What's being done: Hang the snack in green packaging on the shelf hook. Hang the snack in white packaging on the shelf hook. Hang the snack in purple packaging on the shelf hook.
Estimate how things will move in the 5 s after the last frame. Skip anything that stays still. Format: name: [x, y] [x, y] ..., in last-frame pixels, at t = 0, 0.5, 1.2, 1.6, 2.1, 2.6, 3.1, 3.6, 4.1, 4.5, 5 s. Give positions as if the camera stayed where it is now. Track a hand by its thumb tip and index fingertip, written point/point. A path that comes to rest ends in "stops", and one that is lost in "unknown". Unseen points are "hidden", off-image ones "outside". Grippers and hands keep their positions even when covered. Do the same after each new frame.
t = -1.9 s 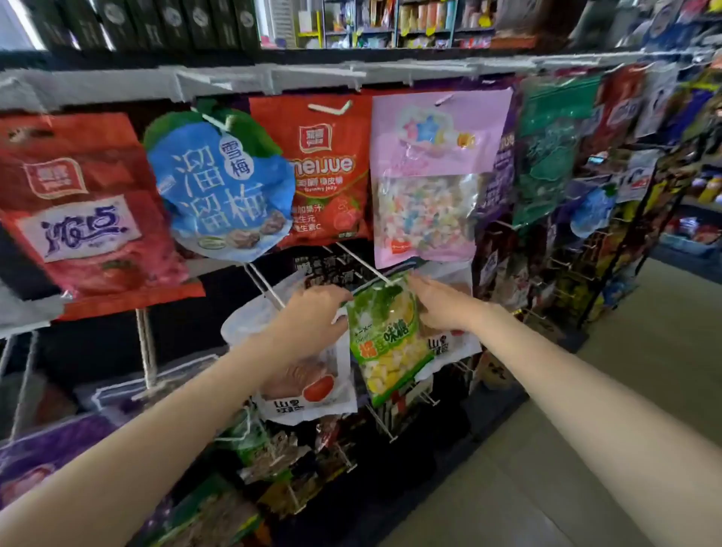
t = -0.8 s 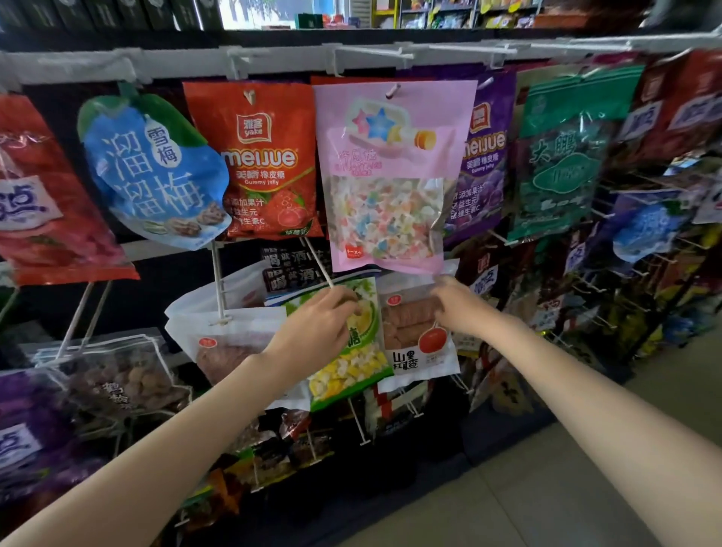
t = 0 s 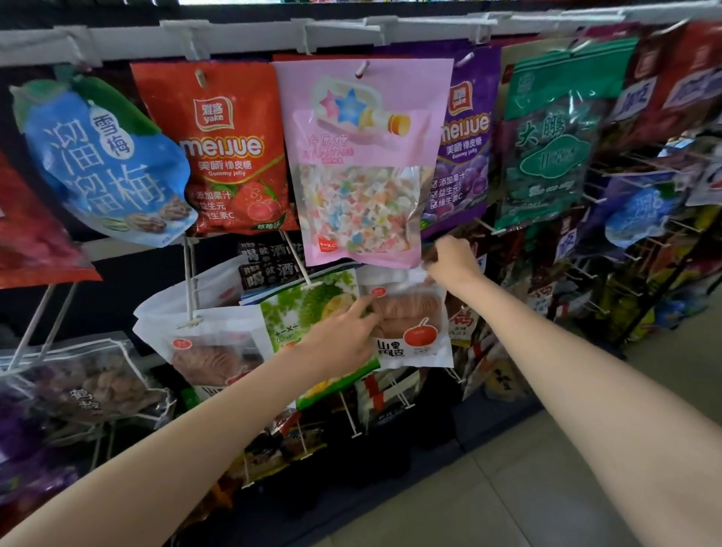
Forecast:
white hawthorn snack bag: [406, 318] [445, 401] [227, 372] stops
purple grape candy bag: [23, 462] [23, 462] [23, 462] [23, 462] [23, 462] [23, 462] outside [13, 409] [303, 290] [477, 196] [367, 223]
left hand: [371, 337]/[381, 309] [374, 354]/[376, 356] [176, 321]/[182, 323] [168, 323]/[173, 328] [124, 381]/[131, 352] outside outside outside [267, 173]/[283, 157] [454, 118]/[461, 95] [340, 136]/[338, 144]
right hand: [427, 261]/[432, 258] [411, 336]/[416, 342] [239, 304]/[236, 311] [230, 306]/[225, 314] [190, 280]/[176, 289] outside outside outside [277, 177]/[287, 172] [496, 102]/[504, 106] [345, 125]/[354, 124]

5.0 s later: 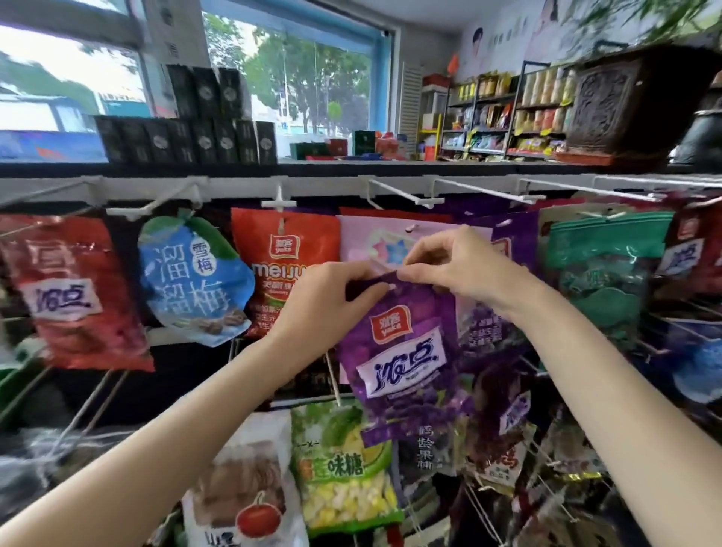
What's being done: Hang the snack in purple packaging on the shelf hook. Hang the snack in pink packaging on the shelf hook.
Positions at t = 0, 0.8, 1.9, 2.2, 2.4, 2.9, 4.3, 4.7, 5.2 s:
purple grape candy bag: [403, 359] [236, 374] [286, 313] [289, 304] [287, 296] [287, 246] stops
red Meijue gummy bag: [284, 265] [288, 283] [392, 327] [390, 325] [386, 325] [377, 354] [425, 302] [397, 287] [408, 279]
pink star candy bag: [389, 248] [393, 296] [450, 254] [450, 254] [450, 254] [450, 254] [315, 394] [258, 410] [289, 402]
left hand: [387, 284]/[384, 288] [235, 303]/[239, 302] [282, 227]/[277, 227] [284, 213]/[282, 218] [267, 215]/[267, 219] [312, 305]/[330, 284] [345, 275]/[324, 279] [300, 274]/[285, 293] [316, 286]/[300, 301]
right hand: [392, 275]/[400, 276] [316, 225]/[304, 225] [377, 237]/[373, 237] [375, 239]/[369, 235] [382, 236]/[380, 238] [366, 280]/[378, 260] [435, 219]/[434, 222] [410, 210]/[411, 209] [413, 204]/[417, 207]

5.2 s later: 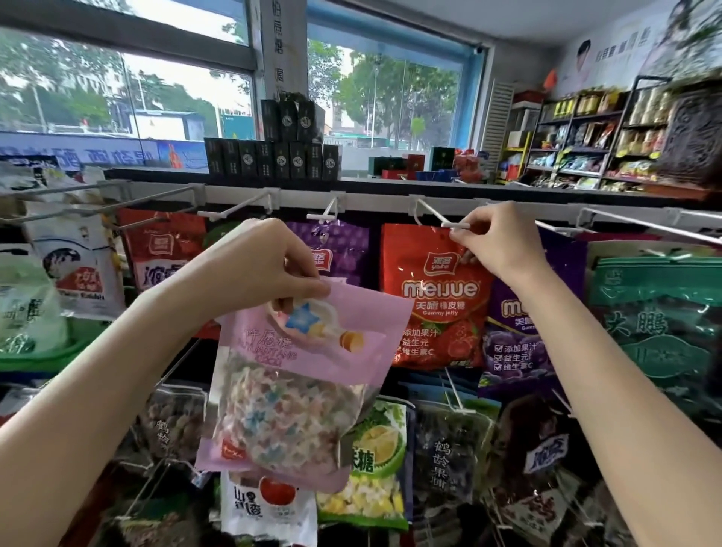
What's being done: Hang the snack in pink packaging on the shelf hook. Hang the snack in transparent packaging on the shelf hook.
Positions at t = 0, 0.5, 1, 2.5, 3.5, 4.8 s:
red Meijue gummy bag: [438, 295] [436, 290] [406, 231] stops
pink star candy bag: [302, 378] [359, 385] [378, 380] [437, 317] stops
left hand: [338, 287]/[322, 297] [383, 301]/[366, 310] [403, 291]/[387, 299] [311, 441]/[329, 414] [207, 440]/[229, 429] [431, 478]/[440, 460]
right hand: [446, 226]/[451, 229] [452, 234]/[454, 236] [468, 234]/[460, 220] [390, 433]/[399, 426] [277, 424]/[294, 396] [477, 430]/[481, 421]

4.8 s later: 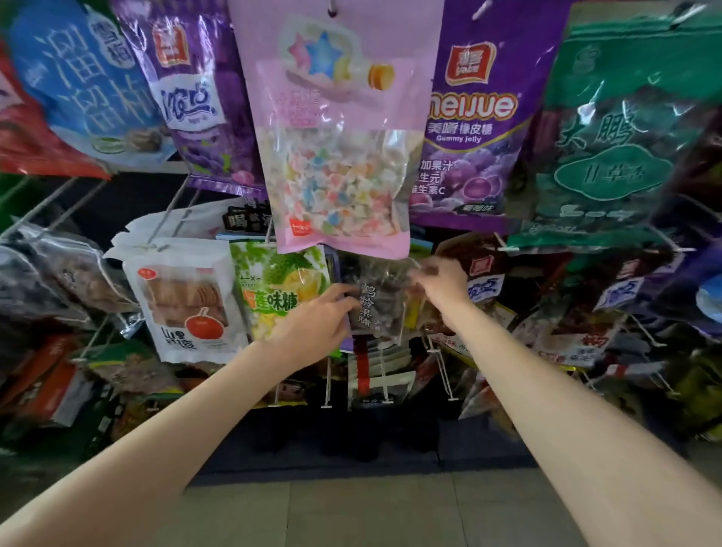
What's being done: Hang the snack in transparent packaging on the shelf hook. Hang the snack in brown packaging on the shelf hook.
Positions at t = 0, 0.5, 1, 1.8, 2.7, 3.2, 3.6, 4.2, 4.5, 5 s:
transparent dried fruit bag: [381, 299] [434, 366] [169, 361] outside [4, 293] outside outside hidden hidden hidden
brown Yake candy bag: [479, 282] [479, 282] [479, 282] [479, 282] [479, 282] [479, 282] [479, 282] [479, 282] [479, 282] [466, 292]
left hand: [346, 313]/[361, 298] [381, 313]/[398, 308] [81, 322]/[88, 325] outside outside outside [157, 301]/[172, 302] [347, 310]/[357, 288] [341, 320]/[354, 298] [417, 313]/[431, 290]
right hand: [407, 270]/[414, 263] [427, 320]/[444, 319] [116, 316]/[130, 318] outside outside [75, 307]/[58, 312] [233, 306]/[219, 308] [410, 280]/[413, 266] [424, 290]/[427, 283] [485, 276]/[495, 275]

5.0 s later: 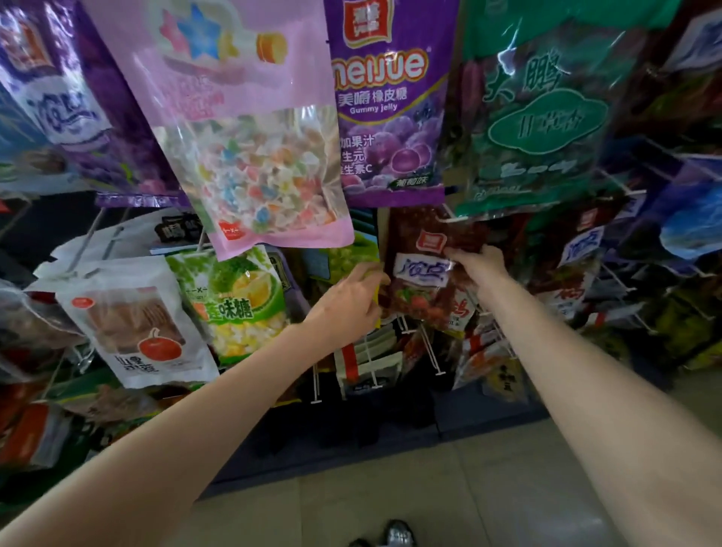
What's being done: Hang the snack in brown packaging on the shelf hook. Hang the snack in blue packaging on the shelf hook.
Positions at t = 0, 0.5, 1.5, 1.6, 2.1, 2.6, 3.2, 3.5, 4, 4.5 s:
brown Yake candy bag: [426, 268] [470, 301] [55, 230] [80, 221] [32, 223] outside outside outside outside outside
blue plum snack bag: [20, 158] [20, 158] [20, 158] [20, 158] [20, 158] outside outside outside [52, 141] [48, 134]
left hand: [373, 300]/[387, 273] [412, 237]/[413, 232] outside outside outside outside outside outside outside outside
right hand: [442, 250]/[455, 247] [444, 256]/[452, 248] outside [18, 114]/[7, 115] outside outside outside outside outside [2, 73]/[1, 74]

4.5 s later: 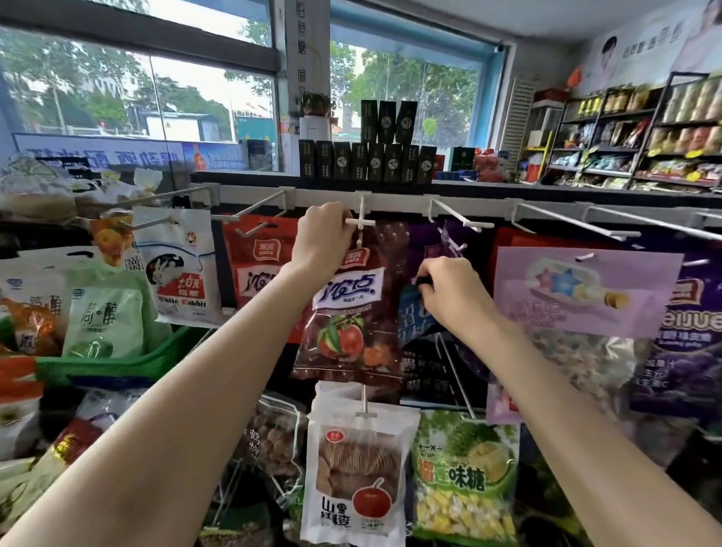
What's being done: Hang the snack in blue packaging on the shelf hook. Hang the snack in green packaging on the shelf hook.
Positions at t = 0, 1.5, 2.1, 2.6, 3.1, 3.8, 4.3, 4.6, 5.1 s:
blue plum snack bag: [414, 314] [363, 304] hidden hidden hidden hidden hidden hidden hidden
left hand: [346, 218]/[345, 223] [441, 355]/[451, 340] [721, 381]/outside outside outside outside outside outside outside
right hand: [429, 283]/[418, 281] [474, 296]/[453, 296] outside outside outside outside outside outside outside

